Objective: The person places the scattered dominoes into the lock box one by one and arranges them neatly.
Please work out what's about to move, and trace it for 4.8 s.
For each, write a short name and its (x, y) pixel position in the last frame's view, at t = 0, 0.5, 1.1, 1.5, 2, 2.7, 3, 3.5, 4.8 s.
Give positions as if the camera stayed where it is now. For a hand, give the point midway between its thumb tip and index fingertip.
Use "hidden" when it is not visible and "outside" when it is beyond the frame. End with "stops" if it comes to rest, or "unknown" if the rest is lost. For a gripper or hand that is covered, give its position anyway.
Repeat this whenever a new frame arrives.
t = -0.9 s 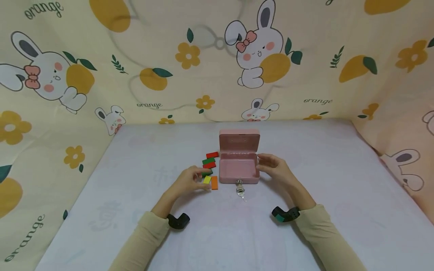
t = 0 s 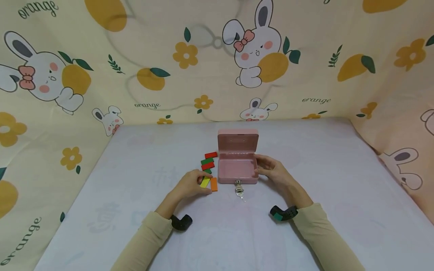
orange domino: (214, 184) (215, 183) (213, 173) (216, 172) (225, 168) (234, 167) (238, 167) (243, 166) (252, 167)
left hand: (217, 185) (217, 184) (215, 175) (220, 172) (228, 170) (237, 169) (241, 168) (246, 168) (254, 169)

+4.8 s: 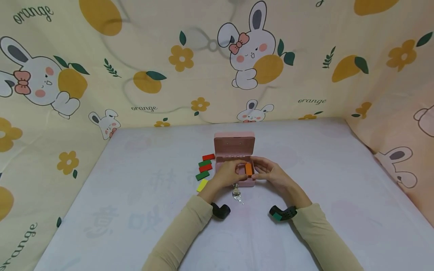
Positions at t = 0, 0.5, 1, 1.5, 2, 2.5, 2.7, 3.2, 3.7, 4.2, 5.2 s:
left hand: (252, 170) (252, 170) (252, 169) (250, 168) (244, 169) (235, 175) (233, 178) (223, 181) (213, 185) (208, 187) (204, 189)

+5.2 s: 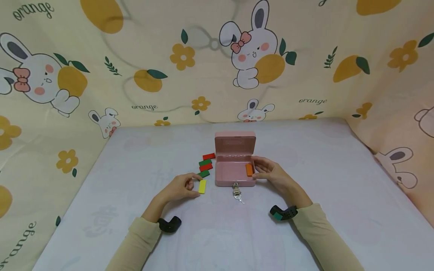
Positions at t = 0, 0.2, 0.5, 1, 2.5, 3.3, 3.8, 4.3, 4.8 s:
yellow domino: (202, 187) (202, 186) (202, 187) (206, 181) (228, 167) (240, 167) (244, 168) stops
left hand: (205, 188) (205, 188) (206, 188) (209, 183) (231, 169) (243, 168) (247, 170) stops

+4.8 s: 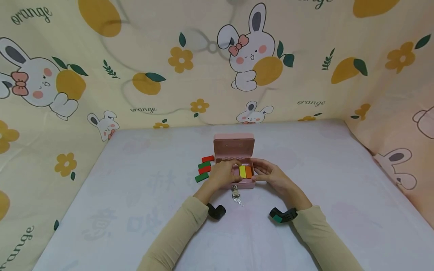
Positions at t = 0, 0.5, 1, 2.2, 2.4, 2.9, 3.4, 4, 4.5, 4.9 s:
left hand: (246, 172) (247, 172) (247, 173) (248, 172) (248, 172) (244, 173) (240, 174) (230, 174) (224, 174) (220, 175)

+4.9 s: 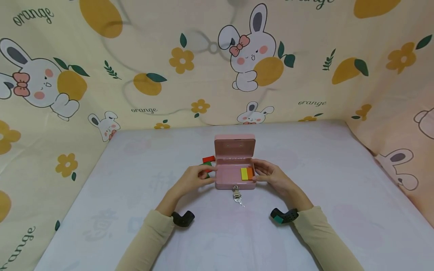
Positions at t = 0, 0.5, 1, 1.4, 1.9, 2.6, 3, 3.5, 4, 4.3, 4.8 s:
left hand: (220, 175) (214, 178) (209, 181) (207, 181) (206, 179) (208, 182) (208, 183) (208, 183) (208, 182) (210, 181) (212, 178)

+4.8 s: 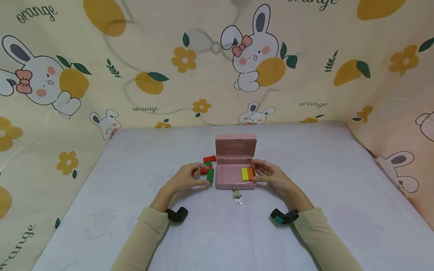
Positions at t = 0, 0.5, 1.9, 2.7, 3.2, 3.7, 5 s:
green domino: (210, 175) (215, 173) (230, 169) (235, 171) (238, 172) stops
left hand: (213, 177) (218, 175) (232, 171) (238, 173) (241, 174) stops

